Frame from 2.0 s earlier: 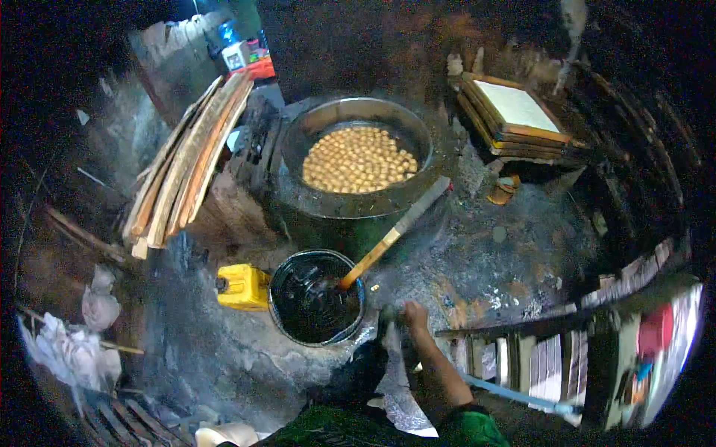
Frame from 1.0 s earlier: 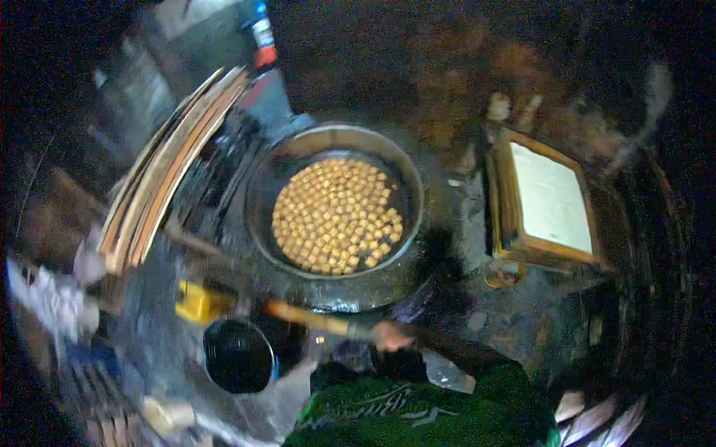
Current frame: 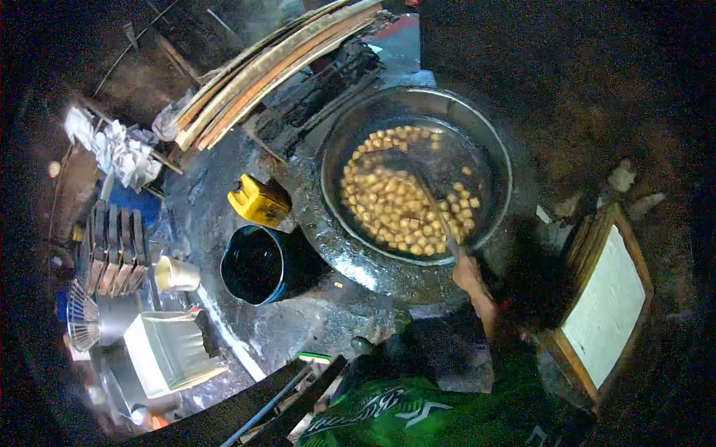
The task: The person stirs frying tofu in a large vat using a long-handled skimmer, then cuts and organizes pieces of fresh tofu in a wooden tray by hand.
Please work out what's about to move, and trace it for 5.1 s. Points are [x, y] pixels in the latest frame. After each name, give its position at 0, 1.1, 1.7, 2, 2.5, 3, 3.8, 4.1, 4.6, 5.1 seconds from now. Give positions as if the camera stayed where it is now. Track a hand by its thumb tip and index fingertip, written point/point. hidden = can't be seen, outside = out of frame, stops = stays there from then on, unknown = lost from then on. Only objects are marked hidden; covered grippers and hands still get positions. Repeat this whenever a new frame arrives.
long-handled wire skimmer: [427, 196] [447, 226] [423, 196] [455, 206] [474, 233] [413, 209] [432, 199] [419, 237] [427, 243] [423, 248]
left hand: [324, 381]/[328, 379] [322, 403]/[330, 398] [341, 403]/[346, 403] [337, 386]/[339, 381] [355, 415]/[360, 413] [351, 423]/[356, 423] [346, 400]/[354, 399] [354, 400]/[359, 398] [352, 399]/[355, 398] [358, 399]/[359, 396]
right hand: [456, 268]/[461, 250] [437, 243]/[439, 236] [437, 243]/[441, 236] [484, 261]/[484, 248] [481, 257]/[483, 260] [407, 237]/[407, 244] [472, 260]/[470, 249] [436, 280]/[436, 281] [433, 291]/[431, 296] [421, 294]/[422, 291]

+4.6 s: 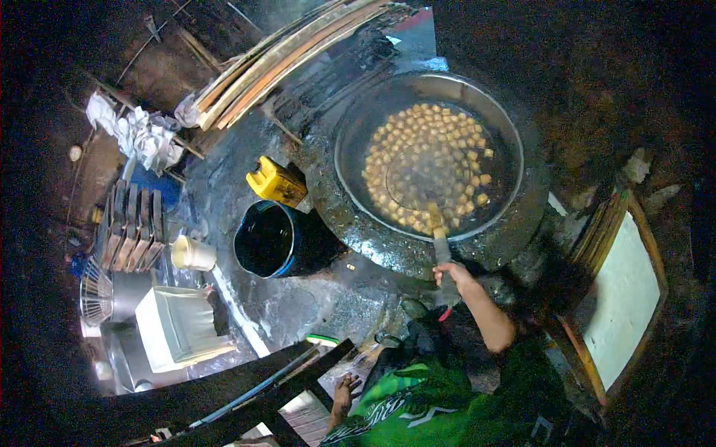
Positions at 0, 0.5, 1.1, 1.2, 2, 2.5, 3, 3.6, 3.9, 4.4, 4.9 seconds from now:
long-handled wire skimmer: [435, 218] [432, 223] [421, 184] [422, 185] [427, 151] [405, 214] [440, 179] [424, 172] [432, 170] [454, 221] [466, 220]
left hand: [349, 376]/[353, 376] [355, 377]/[357, 374] [351, 374]/[355, 374] [353, 376]/[357, 377] [359, 385]/[362, 381] [364, 379]/[370, 380] [359, 373]/[364, 372] [353, 374]/[357, 372] [357, 379]/[359, 376] [360, 363]/[366, 361] [359, 359]/[363, 357]
right hand: [437, 263]/[435, 267] [425, 266]/[427, 263] [419, 209]/[417, 216] [424, 221]/[420, 229] [429, 171]/[424, 172] [419, 269]/[417, 270] [445, 228]/[437, 230] [420, 196]/[412, 199] [427, 182]/[426, 184] [451, 260]/[444, 265] [465, 269]/[449, 270]

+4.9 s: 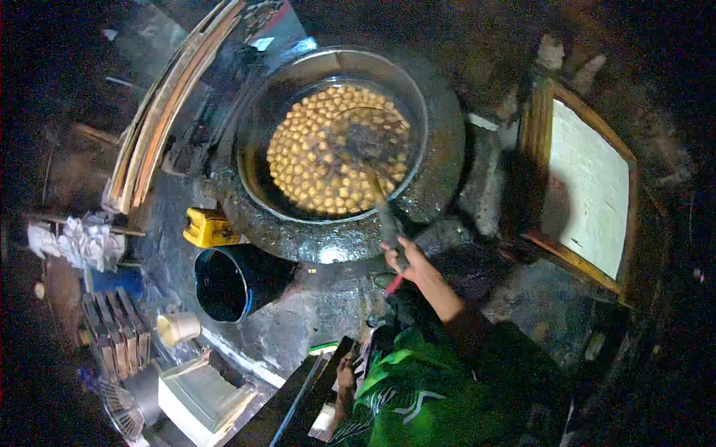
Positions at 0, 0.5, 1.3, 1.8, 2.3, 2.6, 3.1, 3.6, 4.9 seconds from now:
long-handled wire skimmer: [376, 186] [351, 209] [319, 188] [364, 215] [375, 224] [424, 228] [440, 214] [367, 251] [295, 350]
left hand: [349, 357]/[352, 354] [343, 359]/[346, 355] [350, 362]/[355, 359] [349, 364]/[356, 361] [371, 382]/[375, 377] [382, 375]/[388, 371] [381, 380]/[385, 372] [392, 378]/[393, 377] unknown
right hand: [397, 233]/[382, 242] [384, 256]/[380, 262] [342, 220]/[344, 223] [384, 246]/[379, 252] [419, 268]/[415, 261] [506, 314]/[512, 285] [519, 309]/[528, 288] [476, 303]/[477, 296] [501, 351]/[504, 344]

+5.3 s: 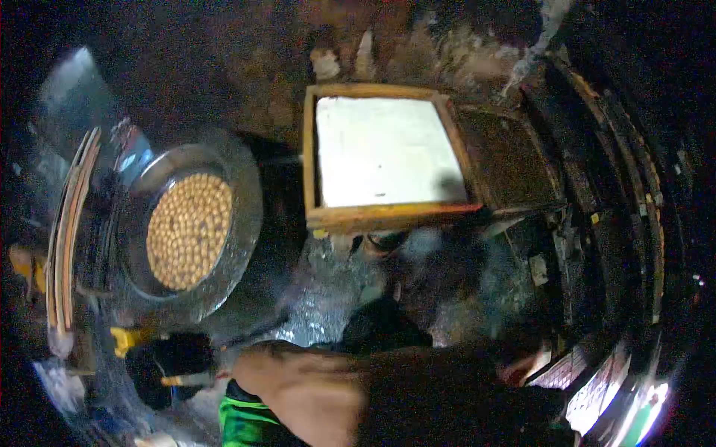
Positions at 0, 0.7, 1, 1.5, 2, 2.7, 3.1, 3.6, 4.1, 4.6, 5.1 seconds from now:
stack of white tofu pieces: hidden hidden hidden [338, 100] [341, 99] [344, 98] [344, 96] [344, 109] [349, 104] [359, 102] [357, 103]
left hand: outside [530, 47]/[517, 46] [443, 15]/[432, 3] [334, 100]/[328, 95] [337, 97]/[331, 100] [344, 99]/[341, 95] [343, 97]/[338, 93] [343, 105]/[343, 104] [334, 102]/[335, 98] [358, 108]/[356, 102] [352, 105]/[352, 98]
right hand: [449, 356]/[451, 353] [464, 228]/[462, 228] [448, 191]/[445, 189] [362, 107]/[360, 102] [347, 102]/[350, 99] [351, 105]/[344, 100] [349, 101]/[343, 96] [350, 113]/[348, 110] [364, 105]/[359, 97] [367, 101]/[358, 96] [366, 107]/[359, 105]

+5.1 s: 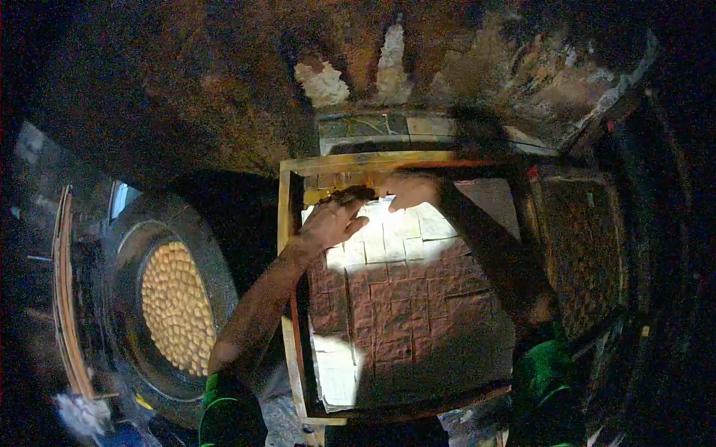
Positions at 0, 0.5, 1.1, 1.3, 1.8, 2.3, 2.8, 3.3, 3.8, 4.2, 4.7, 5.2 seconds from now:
stack of white tofu pieces: [377, 206] [352, 212] [354, 210] [354, 212] [356, 211] [359, 219] [358, 236] [353, 232] [355, 237] [357, 246] [357, 240] [356, 261]
left hand: [366, 221]/[366, 197] [329, 227]/[320, 220] [352, 214]/[345, 200] [350, 223]/[349, 211] [356, 218]/[345, 209] [354, 220]/[348, 208] [358, 244]/[334, 241] [347, 239]/[325, 226] [354, 251]/[338, 221] [357, 263]/[345, 232] [358, 241]/[349, 227] [362, 266]/[339, 249]
right hand: [393, 213]/[381, 198] [366, 218]/[366, 195] [365, 224]/[366, 210] [362, 226]/[359, 213] [359, 228]/[362, 209] [358, 234]/[358, 213] [361, 251]/[360, 217] [351, 247]/[356, 217] [365, 260]/[363, 223] [362, 266]/[359, 229] [363, 253]/[365, 231] [363, 278]/[362, 240]

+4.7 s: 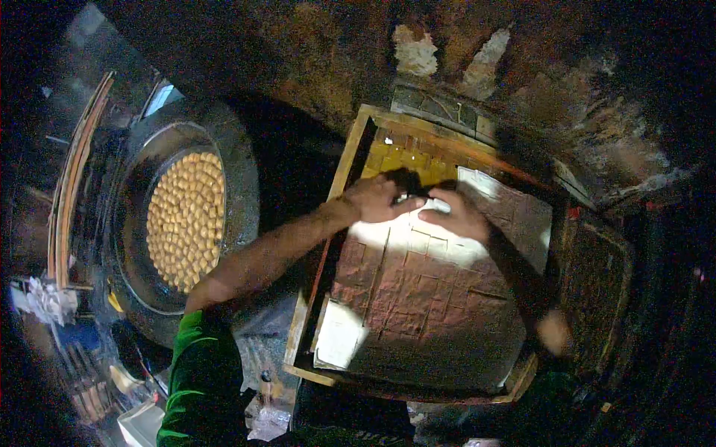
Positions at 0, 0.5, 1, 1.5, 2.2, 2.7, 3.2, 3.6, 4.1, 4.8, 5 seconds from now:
stack of white tofu pieces: [416, 203] [409, 225] [410, 226] [407, 240] [411, 226] [417, 180] [416, 175] [416, 174] [417, 168] stops
small bunch of white tofu pieces: hidden hidden hidden hidden hidden [462, 229] [462, 229] [462, 229] [456, 226] [428, 212] [427, 216]
left hand: [421, 203]/[410, 189] [415, 228]/[394, 206] [410, 238]/[397, 199] [401, 256]/[398, 213] [395, 244]/[397, 209] [400, 197]/[410, 156] [403, 195]/[408, 152] [405, 198]/[414, 152] [396, 196]/[406, 189] [405, 223]/[407, 216] [410, 225]/[403, 222]
right hand: [419, 218]/[424, 198] [409, 242]/[421, 205] [406, 250]/[410, 209] [411, 265]/[416, 215] [417, 251]/[418, 211] [423, 208]/[425, 159] [416, 198]/[423, 155] [415, 201]/[421, 152] [443, 216]/[447, 198] [430, 221]/[430, 208] [422, 220]/[430, 206]

